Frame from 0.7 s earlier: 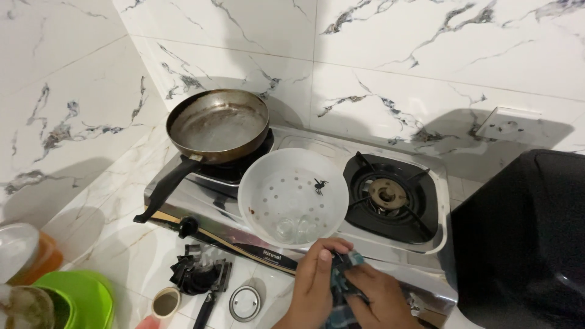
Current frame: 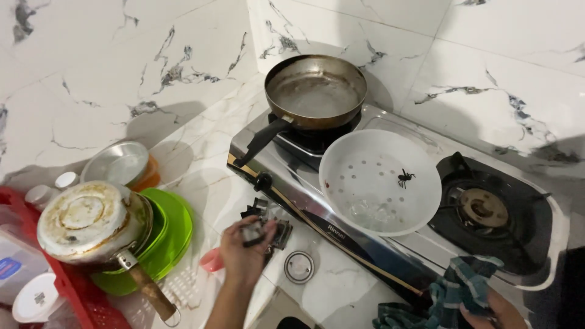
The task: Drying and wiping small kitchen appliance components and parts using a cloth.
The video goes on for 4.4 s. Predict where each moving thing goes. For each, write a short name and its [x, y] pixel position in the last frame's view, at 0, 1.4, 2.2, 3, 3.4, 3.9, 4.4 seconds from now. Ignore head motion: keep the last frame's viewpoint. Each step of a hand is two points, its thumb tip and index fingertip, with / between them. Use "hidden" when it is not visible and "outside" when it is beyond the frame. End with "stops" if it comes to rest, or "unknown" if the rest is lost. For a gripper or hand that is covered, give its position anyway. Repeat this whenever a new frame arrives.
teal checked cloth: [460, 292] [484, 301] [454, 287] [441, 286] [440, 300] [468, 308] [467, 298]
small black pronged whisk part: [405, 178] [402, 182] [426, 223] hidden hidden hidden hidden
black and clear plastic appliance part: [255, 231] [269, 223] stops
left hand: [240, 226]/[253, 218] [397, 176]/[392, 172] [405, 217]/[407, 223] [432, 270]/[440, 264] [438, 307]/[437, 307] [244, 223]/[246, 221] [229, 223]/[220, 225]
right hand: [462, 310]/[462, 284] [485, 321]/[496, 293] [458, 303]/[465, 266] [445, 292]/[453, 263] [435, 314]/[441, 290] [476, 318]/[478, 288] [474, 312]/[484, 282]

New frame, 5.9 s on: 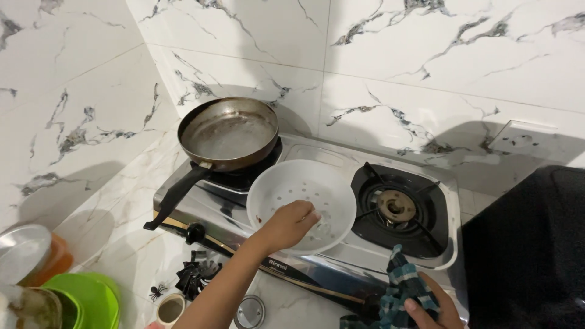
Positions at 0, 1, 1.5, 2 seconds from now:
teal checked cloth: [405, 292] [341, 290] [338, 287] [341, 293]
clear plastic cup-shaped part: [317, 224] [323, 263] [321, 273] [324, 279]
left hand: [316, 216]/[307, 227] [313, 239]/[320, 248] [313, 250]/[326, 238] [309, 237]/[324, 262]
right hand: [406, 298]/[406, 272] [342, 309]/[341, 284] [336, 303]/[330, 276] [363, 319]/[338, 289]

